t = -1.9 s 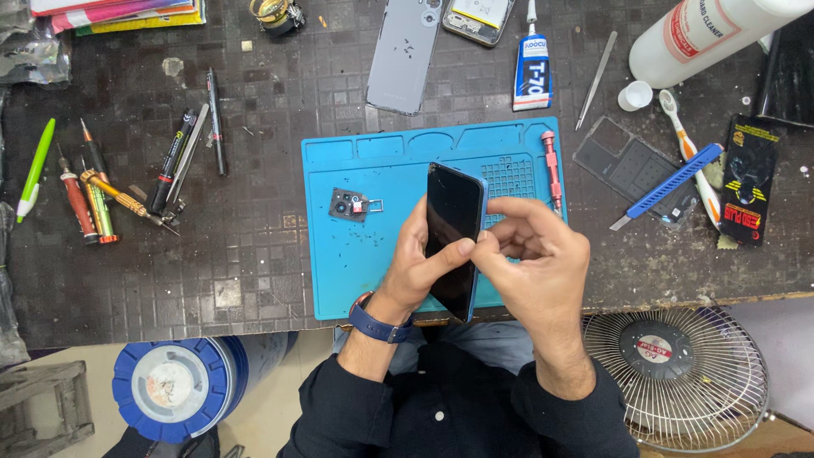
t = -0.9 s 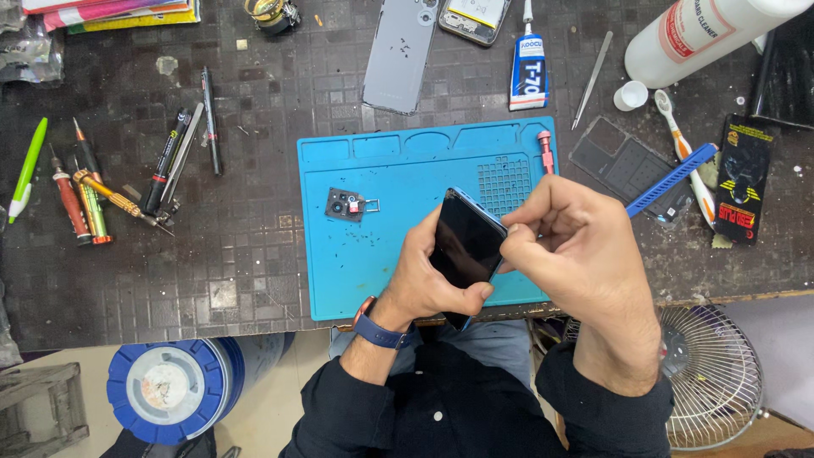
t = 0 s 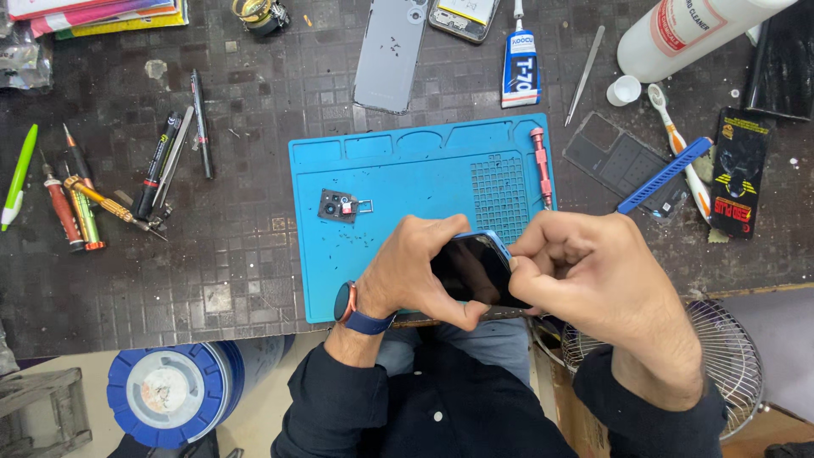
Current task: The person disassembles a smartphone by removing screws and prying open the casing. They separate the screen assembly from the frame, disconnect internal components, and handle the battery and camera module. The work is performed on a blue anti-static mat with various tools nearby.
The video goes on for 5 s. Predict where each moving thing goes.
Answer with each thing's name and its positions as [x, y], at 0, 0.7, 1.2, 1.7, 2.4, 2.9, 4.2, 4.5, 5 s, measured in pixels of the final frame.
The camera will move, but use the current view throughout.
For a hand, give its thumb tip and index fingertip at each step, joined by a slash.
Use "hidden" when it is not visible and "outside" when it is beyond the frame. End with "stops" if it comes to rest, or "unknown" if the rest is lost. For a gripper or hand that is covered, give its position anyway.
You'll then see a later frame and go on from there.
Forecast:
smartphone body with exposed battery: [477, 270] [494, 278] [497, 278] [493, 279] [467, 304] [466, 311] [434, 303] stops
blue-edged phone midframe: [496, 246] [503, 260] [512, 268] [505, 274] [440, 267] [438, 271] [413, 269] stops
left hand: [477, 309]/[459, 252] [473, 279]/[461, 258] [462, 280]/[477, 254] [464, 257]/[474, 255] [466, 317]/[453, 330] [469, 310]/[456, 356] [441, 272]/[437, 359] [446, 270]/[441, 351] [442, 272]/[442, 340]
right hand: [514, 270]/[512, 272] [536, 276]/[527, 264] [542, 284]/[538, 278] [529, 291]/[534, 284] [510, 384]/[539, 374] [521, 373]/[570, 389] [502, 366]/[541, 372] [498, 355]/[533, 365] [503, 362]/[535, 368]

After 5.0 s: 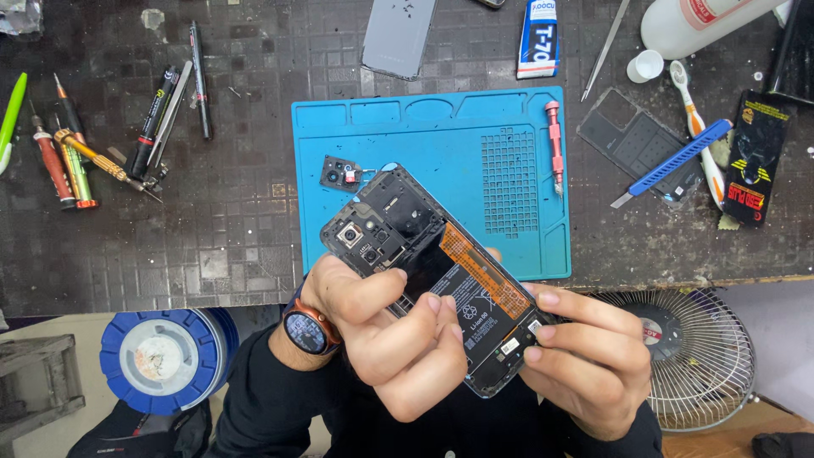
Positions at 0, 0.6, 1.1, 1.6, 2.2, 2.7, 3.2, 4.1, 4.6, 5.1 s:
smartphone body with exposed battery: [436, 276] [484, 216] [451, 209] [450, 174] [445, 178] [441, 185] [444, 190] [452, 191] [456, 197] [455, 200]
blue-edged phone midframe: [420, 242] [487, 215] [454, 213] [461, 181] [456, 178] [459, 182] [462, 189] [475, 189] [479, 193] [481, 198]
left hand: [446, 245]/[444, 314] [470, 225]/[427, 149] [461, 165]/[450, 149] [477, 152]/[469, 138] [478, 184]/[442, 114] [481, 202]/[416, 108] [481, 213]/[425, 116] [474, 212]/[431, 123] [473, 229]/[433, 130] [479, 250]/[436, 133]
right hand: [502, 342]/[535, 347] [523, 248]/[545, 241] [447, 272]/[481, 257] [480, 265]/[501, 234] [481, 273]/[489, 266] [470, 279]/[484, 279] [466, 276]/[502, 285] [473, 245]/[482, 247] [473, 239]/[483, 218] [487, 246]/[498, 207]

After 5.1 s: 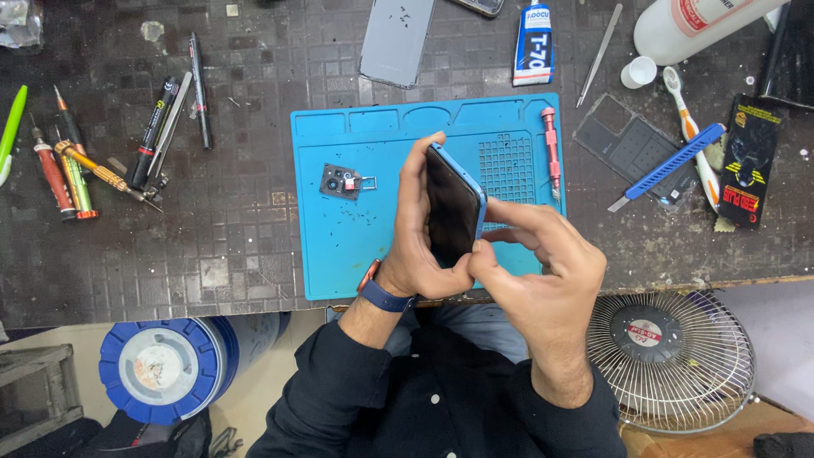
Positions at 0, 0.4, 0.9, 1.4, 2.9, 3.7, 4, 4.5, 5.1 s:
smartphone body with exposed battery: [454, 206] [455, 211] [451, 215] [458, 226] [393, 221] [403, 224] [411, 226] [418, 227] [423, 229]
blue-edged phone midframe: [480, 204] [483, 207] [463, 200] [469, 215] [390, 204] [403, 207] [412, 208] [421, 209] [427, 213]
left hand: [478, 255]/[434, 140] [482, 259]/[437, 144] [481, 258]/[432, 150] [488, 265]/[444, 166] [354, 226]/[430, 136] [349, 207]/[461, 153] [362, 210]/[472, 159] [371, 207]/[480, 164] [384, 204]/[453, 179]
right hand: [486, 251]/[496, 212] [486, 236]/[495, 221] [487, 247]/[514, 207] [504, 249]/[515, 240] [545, 229]/[544, 226] [521, 231]/[519, 229] [523, 199]/[528, 188] [502, 156]/[497, 138] [484, 158]/[486, 150]

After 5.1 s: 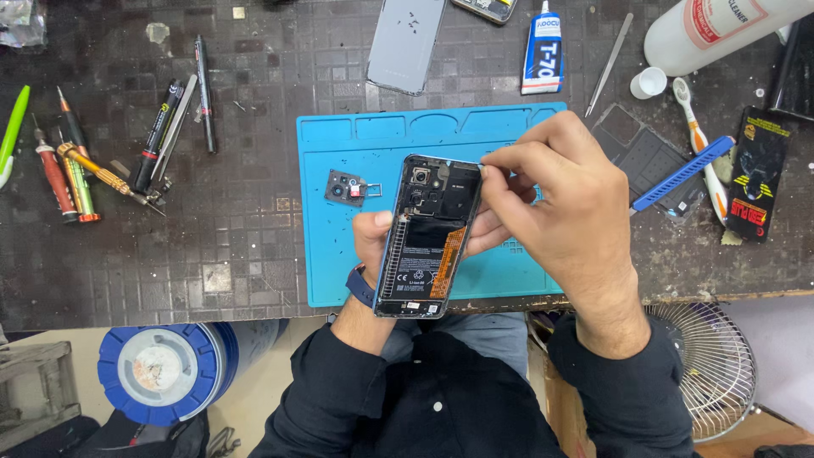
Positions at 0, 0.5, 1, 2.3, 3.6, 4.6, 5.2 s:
smartphone body with exposed battery: [427, 237] [426, 237] [429, 237] [442, 239] [443, 250] stops
blue-edged phone midframe: [431, 220] [431, 220] [434, 220] [448, 224] [452, 235] stops
left hand: [387, 210]/[458, 186] [383, 213]/[481, 180] [396, 200]/[464, 180] [426, 207]/[506, 187] [422, 208]/[519, 205] [424, 211]/[503, 202] [411, 208]/[516, 217]
right hand: [490, 166]/[493, 159] [494, 160]/[495, 157] [489, 164]/[492, 157] [499, 174]/[517, 168] [520, 200]/[520, 188] [508, 201]/[525, 194] [515, 191]/[503, 207]

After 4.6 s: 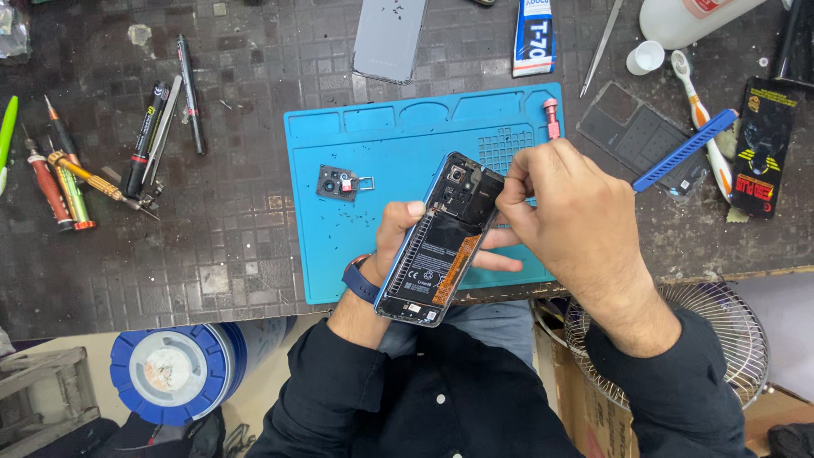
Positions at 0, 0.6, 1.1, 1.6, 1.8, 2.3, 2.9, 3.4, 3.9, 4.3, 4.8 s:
smartphone body with exposed battery: [440, 239] [438, 244] [433, 229] [469, 220] [470, 223] [485, 256] [492, 280] [502, 284] [505, 284] [515, 289] [518, 292]
blue-edged phone midframe: [448, 224] [448, 228] [427, 220] [478, 215] [479, 218] [490, 252] [497, 277] [513, 281] [518, 276] [528, 277] [532, 274]
left hand: [421, 202]/[501, 189] [406, 200]/[515, 204] [415, 225]/[473, 147] [497, 263]/[471, 158] [496, 261]/[470, 167] [506, 280]/[489, 199] [520, 312]/[503, 235] [535, 308]/[527, 247] [530, 297]/[536, 242] [532, 313]/[543, 244] [528, 295]/[548, 243]
right hand: [506, 188]/[523, 180] [513, 177]/[502, 194] [565, 144]/[553, 179] [516, 262]/[521, 231] [514, 262]/[520, 230] [516, 287]/[517, 256] [525, 313]/[523, 265] [524, 303]/[533, 286] [532, 294]/[539, 269] [540, 287]/[547, 283] [542, 288]/[558, 281]

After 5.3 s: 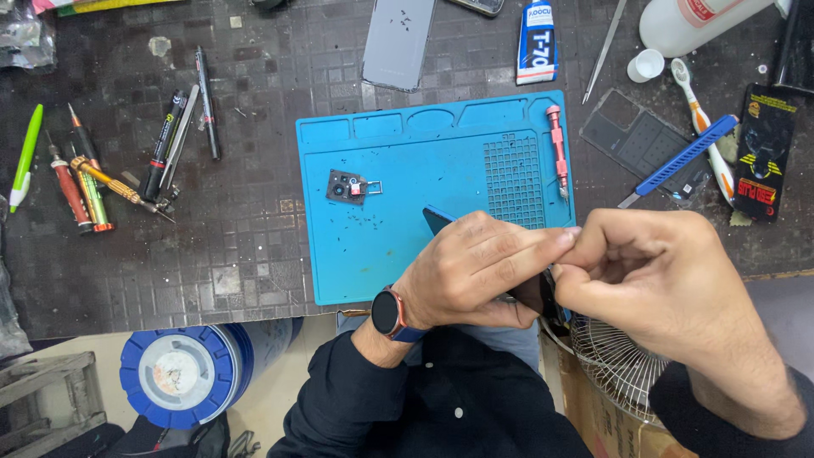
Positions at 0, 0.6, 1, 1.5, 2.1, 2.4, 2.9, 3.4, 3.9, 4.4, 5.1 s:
smartphone body with exposed battery: [532, 293] [513, 278] [501, 266] [486, 252] [410, 206] [420, 208] [425, 207] [424, 211] [424, 213] [425, 214] [388, 223]
blue-edged phone midframe: [548, 282] [526, 260] [519, 257] [511, 232] [407, 198] [417, 200] [424, 200] [426, 202] [427, 201] [440, 193] [479, 133]
left hand: [545, 299]/[565, 239] [535, 296]/[517, 242] [532, 296]/[502, 230] [519, 299]/[481, 213] [342, 191]/[386, 125] [347, 178]/[407, 122] [349, 175]/[420, 134] [345, 176]/[421, 137] [344, 178]/[417, 144] [343, 174]/[415, 132] [307, 204]/[355, 140]
right hand: [556, 277]/[574, 274] [541, 272]/[545, 263] [542, 284]/[537, 260] [523, 253]/[527, 225] [440, 296]/[475, 199] [440, 294]/[479, 204] [444, 291]/[486, 198] [497, 250]/[496, 228] [492, 245]/[493, 245] [508, 230]/[506, 227] [527, 183]/[520, 186]

